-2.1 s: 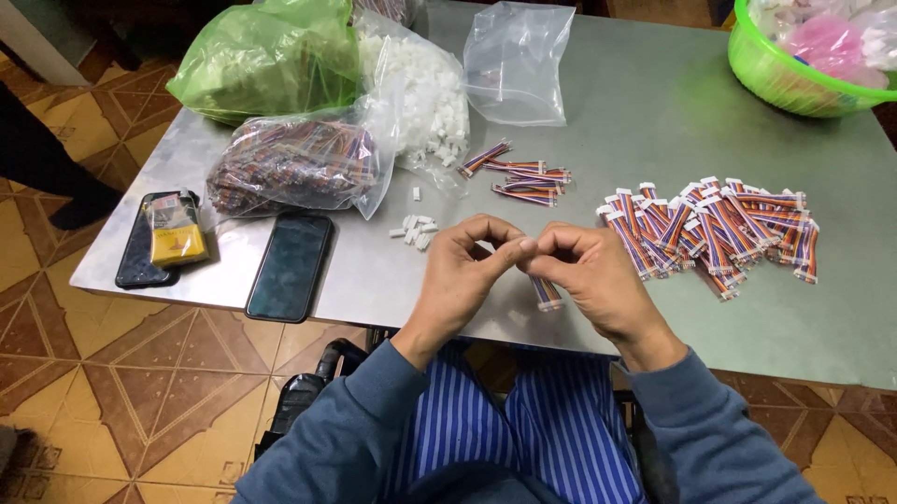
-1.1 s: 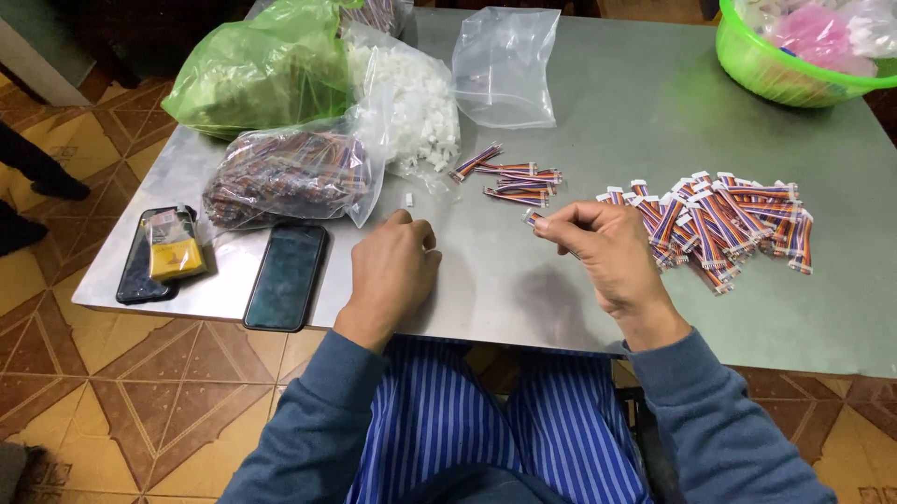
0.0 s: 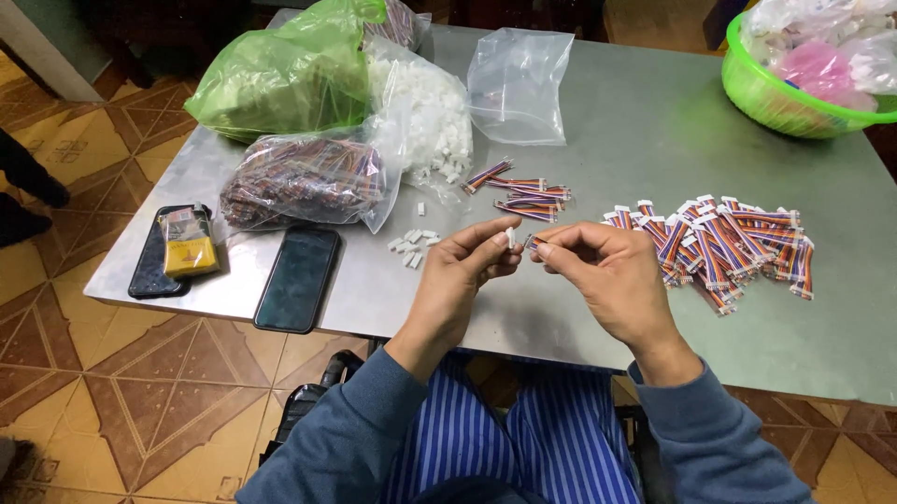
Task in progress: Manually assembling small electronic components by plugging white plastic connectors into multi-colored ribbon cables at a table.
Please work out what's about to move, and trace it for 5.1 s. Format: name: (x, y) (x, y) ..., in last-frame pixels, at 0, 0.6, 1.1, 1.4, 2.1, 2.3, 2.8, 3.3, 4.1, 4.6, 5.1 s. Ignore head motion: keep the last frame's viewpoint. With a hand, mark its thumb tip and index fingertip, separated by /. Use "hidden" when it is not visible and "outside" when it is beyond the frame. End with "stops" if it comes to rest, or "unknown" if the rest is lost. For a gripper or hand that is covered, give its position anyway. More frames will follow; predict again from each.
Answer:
multi-colored ribbon cable: (538, 246) (537, 250) (537, 251) (538, 256) (542, 260) (537, 262) (539, 262) (543, 263) (535, 259) (530, 259) (525, 270)
small white plastic connector: (510, 238) (520, 245) (522, 246) (524, 250) (527, 257) (523, 258) (527, 259) (526, 259) (521, 258) (515, 251) (516, 259)
left hand: (507, 237)/(514, 223) (514, 240)/(521, 228) (518, 241)/(524, 229) (522, 244)/(528, 231) (520, 258)/(531, 237) (516, 260)/(528, 237) (521, 260)/(531, 237) (520, 261)/(531, 238) (520, 258)/(530, 238) (514, 240)/(522, 248) (515, 246)/(525, 261)
right hand: (537, 251)/(540, 256) (533, 257)/(535, 261) (537, 258)/(535, 263) (542, 259)/(539, 268) (537, 268)/(542, 275) (540, 266)/(535, 280) (546, 258)/(539, 268) (539, 275)/(541, 277) (536, 267)/(535, 265) (524, 267)/(523, 263) (527, 257)/(521, 268)

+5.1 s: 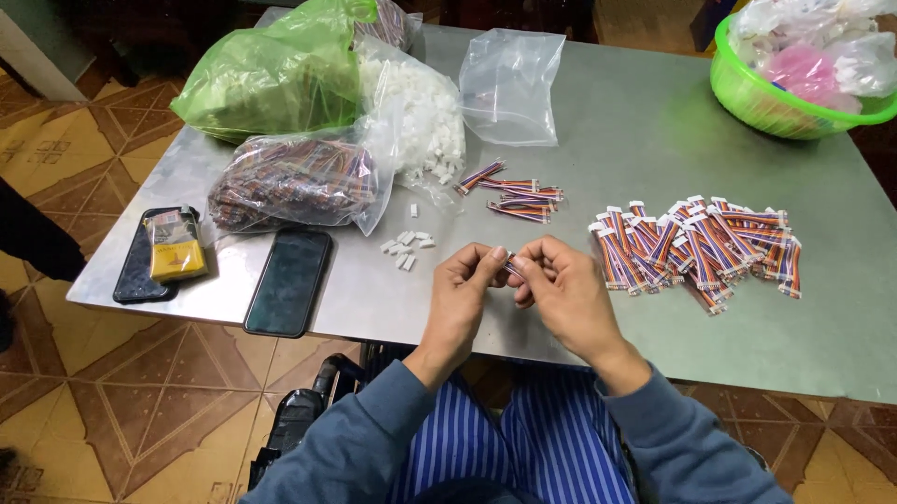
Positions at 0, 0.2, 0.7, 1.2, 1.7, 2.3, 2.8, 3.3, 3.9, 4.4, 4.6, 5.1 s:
multi-colored ribbon cable: (517, 270) (514, 269) (519, 263) (522, 262) (513, 263) (564, 255) (625, 235) (626, 249) stops
multi-colored ribbon cable: hidden hidden hidden hidden hidden hidden hidden (514, 228) (521, 227) (522, 228) (523, 242) (519, 273)
small white plastic connector: (509, 259) (508, 257) (505, 253) (509, 252) (500, 253) (546, 226) (609, 221) stops
left hand: (507, 246)/(517, 260) (509, 249)/(516, 267) (499, 244)/(504, 268) (502, 245)/(509, 266) (497, 242)/(499, 266) (486, 242)/(492, 238) (473, 237)/(478, 230) (484, 242)/(486, 235) (508, 260)/(498, 239) (515, 271)/(498, 229) (521, 281)/(501, 231) (513, 247)/(508, 240)
right hand: (519, 257)/(514, 267) (521, 259)/(515, 270) (508, 269)/(511, 269) (507, 267)/(507, 272) (507, 270)/(505, 275) (552, 244)/(554, 247) (618, 239)/(628, 223) (523, 244)/(523, 227) (512, 257)/(516, 256) (502, 256)/(508, 253) (510, 248)/(518, 249) (498, 264)/(512, 271)

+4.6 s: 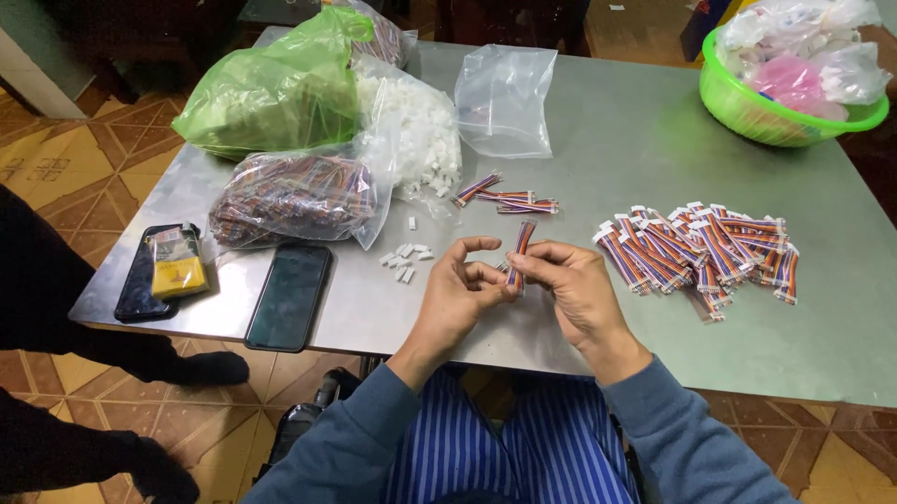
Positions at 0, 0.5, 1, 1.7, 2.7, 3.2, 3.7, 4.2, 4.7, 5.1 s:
multi-colored ribbon cable: (520, 255) (517, 286) (503, 269) (539, 247) (529, 257) (519, 259) (520, 260) (524, 269) stops
small white plastic connector: hidden hidden hidden hidden (485, 252) (502, 253) (506, 256) (512, 264) stops
left hand: (519, 293)/(499, 244) (510, 260)/(505, 253) (496, 252)/(495, 255) (438, 265)/(427, 250) (494, 263)/(489, 245) (497, 251)/(503, 238) (502, 253)/(509, 242) (510, 260)/(514, 247) (506, 272)/(514, 250) (504, 271)/(511, 250)
right hand: (507, 260)/(515, 261) (496, 277)/(510, 284) (499, 272)/(500, 276) (537, 252)/(540, 253) (525, 261)/(530, 263) (519, 265)/(520, 270) (521, 267)/(518, 269) (526, 271)/(524, 277) stops

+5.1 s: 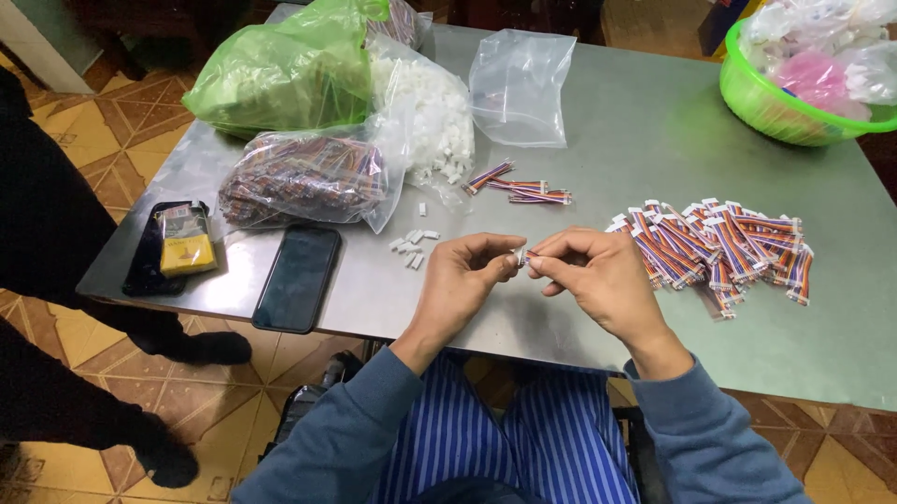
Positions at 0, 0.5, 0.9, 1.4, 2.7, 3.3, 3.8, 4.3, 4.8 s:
left hand: (515, 260)/(523, 239) (517, 259)/(526, 239) (517, 257)/(525, 237) (514, 257)/(520, 238) (511, 246)/(516, 247) (518, 246)/(521, 260) (508, 242)/(511, 264) (514, 245)/(517, 265) (507, 238)/(506, 260)
right hand: (532, 265)/(529, 266) (540, 262)/(533, 267) (534, 274)/(538, 277) (523, 272)/(533, 273) (519, 265)/(520, 262) (524, 256)/(517, 266) (512, 269)/(514, 271) stops

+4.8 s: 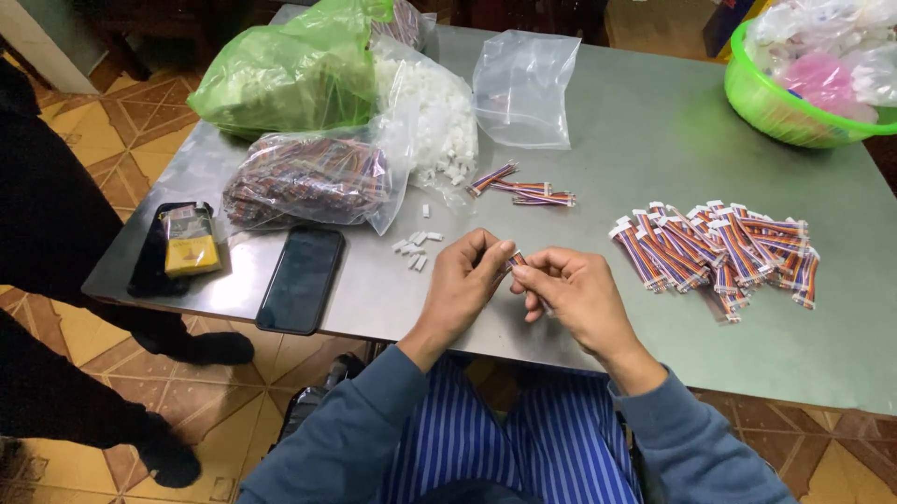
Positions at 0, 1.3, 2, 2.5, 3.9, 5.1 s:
multi-colored ribbon cable: hidden (511, 241) (535, 269) (530, 303) (536, 251) (532, 262)
left hand: (510, 240)/(509, 261) (508, 278)/(494, 253) (536, 304)/(521, 262) (524, 268)/(518, 264) (500, 244)/(506, 242) (517, 254)/(520, 243)
right hand: (513, 269)/(514, 277) (502, 266)/(506, 258) (525, 255)/(533, 261) (501, 294)/(508, 294) (537, 258)/(538, 262) (537, 266)/(536, 273)

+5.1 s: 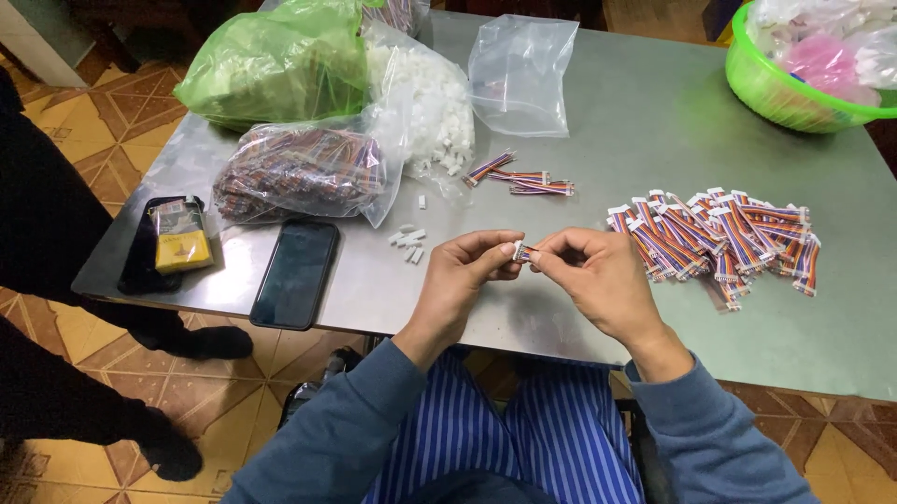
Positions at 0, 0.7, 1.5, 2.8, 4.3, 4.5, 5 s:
left hand: (516, 246)/(519, 235) (518, 257)/(522, 238) (520, 257)/(524, 238) (509, 238)/(514, 246) (509, 237)/(516, 256) stops
right hand: (536, 258)/(535, 264) (538, 264)/(537, 264) (540, 258)/(530, 262) (519, 263)/(519, 264) (515, 264)/(517, 264) stops

